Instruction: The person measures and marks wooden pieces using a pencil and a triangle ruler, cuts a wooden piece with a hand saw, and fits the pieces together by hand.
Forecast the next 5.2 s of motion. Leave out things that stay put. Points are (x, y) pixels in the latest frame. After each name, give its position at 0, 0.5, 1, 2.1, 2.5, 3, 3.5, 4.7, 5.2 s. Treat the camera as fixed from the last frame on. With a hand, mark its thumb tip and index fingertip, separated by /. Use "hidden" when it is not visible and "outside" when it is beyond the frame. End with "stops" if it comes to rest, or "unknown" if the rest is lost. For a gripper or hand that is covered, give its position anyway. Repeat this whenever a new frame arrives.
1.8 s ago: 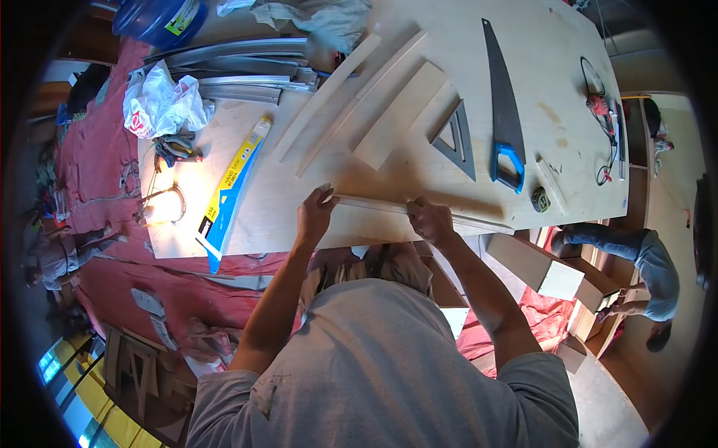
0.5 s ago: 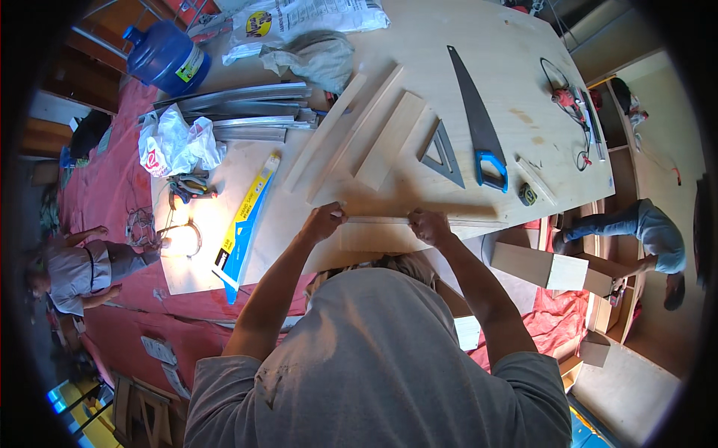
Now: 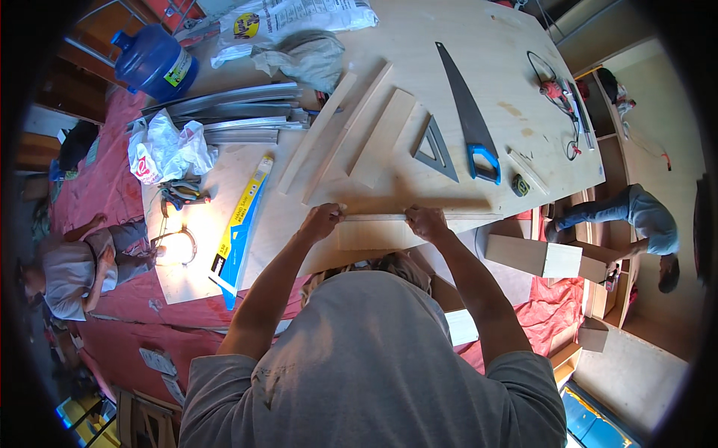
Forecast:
long wooden strip: (422, 217) (420, 217) (419, 215) (416, 222) (441, 235) (430, 217) (420, 226) (409, 239) (413, 244)
short wooden board: (374, 235) (374, 235) (374, 235) (376, 242) (377, 230) (354, 219) (340, 223) (346, 232) (340, 220)
left hand: (344, 217)/(341, 212) (345, 218)/(342, 209) (344, 214)/(343, 205) (328, 241)/(332, 220) (350, 243)/(355, 215) (331, 234)/(334, 205) (361, 240)/(355, 218) (376, 248)/(373, 226) (352, 247)/(357, 222)
right hand: (408, 219)/(408, 215) (404, 223)/(408, 208) (389, 217)/(390, 213) (378, 238)/(378, 228) (407, 249)/(406, 227) (392, 232)/(389, 210) (378, 240)/(375, 215) (398, 244)/(400, 221) (442, 184)/(418, 222)

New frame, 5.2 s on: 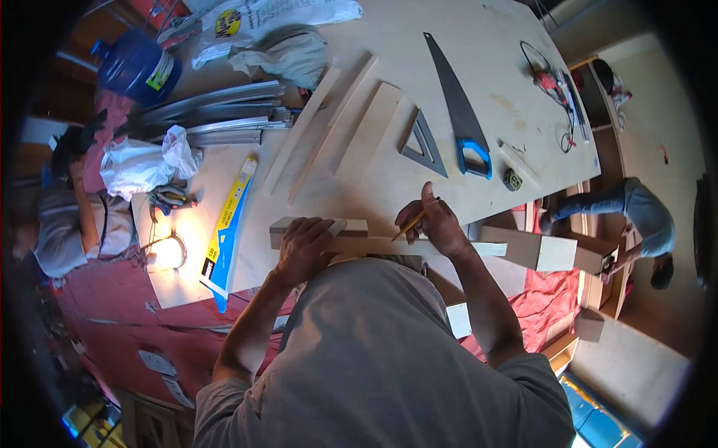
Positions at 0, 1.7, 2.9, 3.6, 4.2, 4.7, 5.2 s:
long wooden strip: (398, 246) hidden (372, 235) (380, 195) (375, 169) (380, 167) (389, 155)
short wooden board: (319, 231) hidden (300, 228) (294, 226) (308, 228) stops
yellow pencil: (413, 222) (405, 229) hidden (451, 228) (438, 175) (445, 151) (435, 152)
right hand: (427, 186)/(403, 225) (387, 241)/(384, 239) (374, 232)/(372, 228) (444, 217)/(448, 201) (434, 182)/(440, 188) (440, 156)/(444, 149) (438, 158)/(438, 154)

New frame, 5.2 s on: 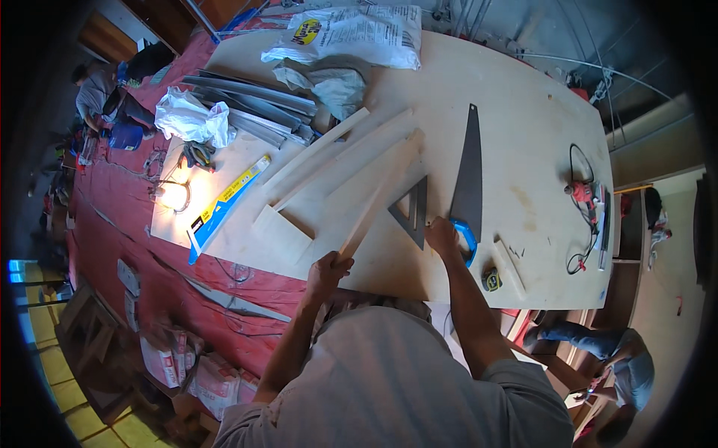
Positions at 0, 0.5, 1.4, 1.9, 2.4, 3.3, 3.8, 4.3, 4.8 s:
long wooden strip: (374, 204) (361, 187) (418, 132) (463, 158) (465, 170) (489, 200) (498, 205) (508, 214) (506, 219)
yellow pencil: (431, 222) (410, 193) hidden hidden hidden hidden hidden hidden hidden
gray triangle ruler: (413, 211) (411, 211) (378, 245) (388, 270) (396, 261) (407, 261) (410, 272) stops
left hand: (348, 260)/(344, 263) (336, 251)/(336, 257) (374, 224)/(386, 212) (406, 263)/(414, 240) (401, 255)/(401, 237) (407, 252)/(409, 245) (400, 259)/(405, 251) (412, 265)/(417, 256) (401, 262)/(408, 259)
right hand: (430, 228)/(434, 225) (407, 201)/(401, 195) (398, 227)/(393, 228) (426, 258)/(419, 255) (434, 256)/(428, 246) (449, 262)/(432, 248) (455, 275)/(437, 260) (459, 279)/(430, 274) (454, 275)/(426, 273)

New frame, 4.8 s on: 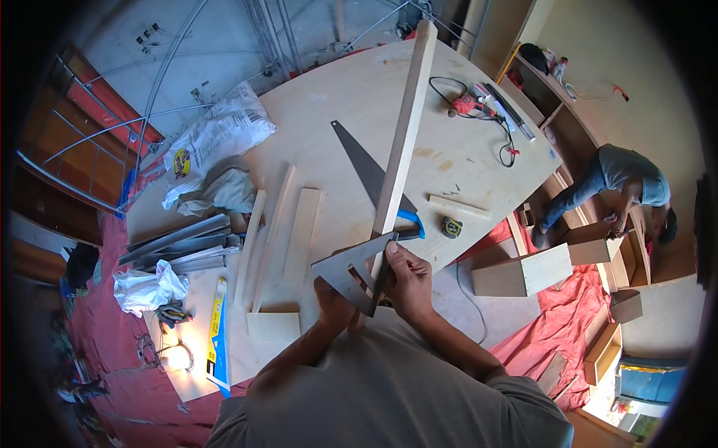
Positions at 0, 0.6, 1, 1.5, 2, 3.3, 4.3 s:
long wooden strip: (395, 179) (395, 172) (399, 170) (383, 166) (381, 169) (318, 241) (312, 270)
yellow pencil: hidden hidden hidden (440, 240) (408, 228) (403, 251) (366, 235)
gray triangle ruler: (359, 270) (345, 264) (345, 269) (332, 257) (329, 267) (380, 261) (358, 263)
left hand: (352, 271)/(355, 266) (374, 293)/(360, 265) (364, 288)/(351, 267) (352, 283)/(342, 265) (350, 292)/(335, 269) (325, 301)/(306, 285) (329, 337)/(310, 324)
right hand: (392, 247)/(373, 263) (388, 246)/(368, 253) (384, 244)/(368, 257) (484, 207)/(432, 238) (417, 206)/(405, 225) (398, 250)/(399, 258) (380, 233)/(378, 223)

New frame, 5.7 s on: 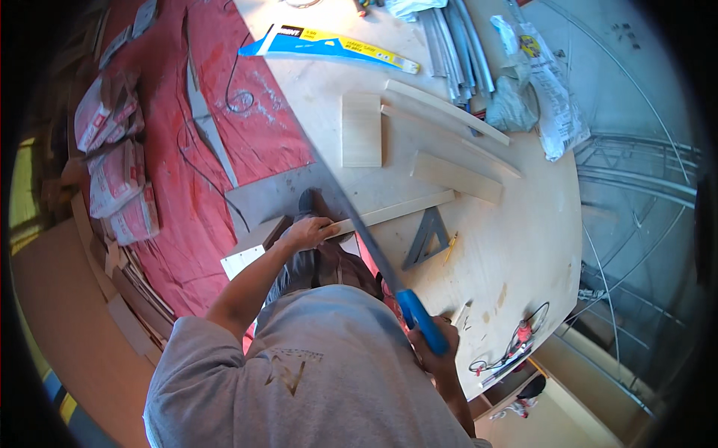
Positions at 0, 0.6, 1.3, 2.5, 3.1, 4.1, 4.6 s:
long wooden strip: (381, 215) (377, 233) stops
hand saw with blue handle: (376, 252) (378, 262) (368, 264) (380, 281) (398, 300) (359, 243) (386, 281)
left hand: (338, 230)/(332, 232) (348, 250)/(349, 247) (337, 256)/(347, 244) (353, 249)/(347, 247) stops
right hand: (411, 332)/(418, 329) (392, 309)/(405, 312) (385, 314)/(397, 318) (398, 331)/(405, 333) (419, 355)/(427, 359) (380, 290)/(389, 297) (407, 325)/(414, 332)

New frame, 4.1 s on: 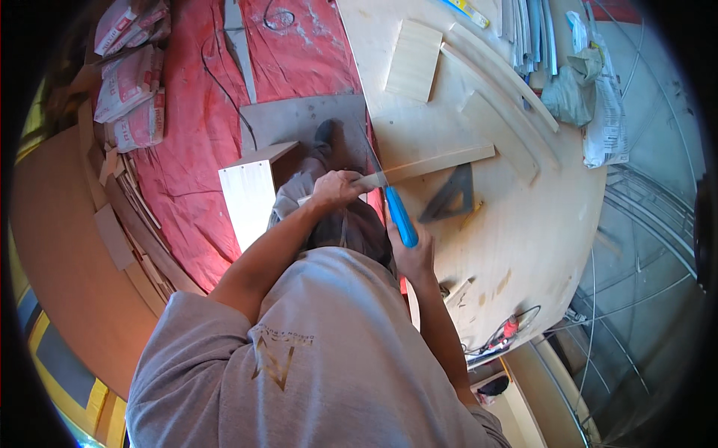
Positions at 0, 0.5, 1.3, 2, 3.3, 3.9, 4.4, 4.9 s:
hand saw with blue handle: (383, 177) (401, 228) (380, 188) (405, 269) (405, 267) (408, 266) (386, 197) (382, 184)
left hand: (370, 191)/(363, 183) (370, 190)/(361, 184) (414, 170)/(420, 154) (410, 176)/(417, 148) (413, 180)/(423, 159) stops
right hand: (392, 236)/(399, 247) (413, 284)/(418, 294) (387, 230)/(393, 237) (410, 337)/(415, 334) (411, 332)/(413, 332) (414, 330)/(415, 330) (392, 258)/(398, 264) (387, 234)/(393, 237)

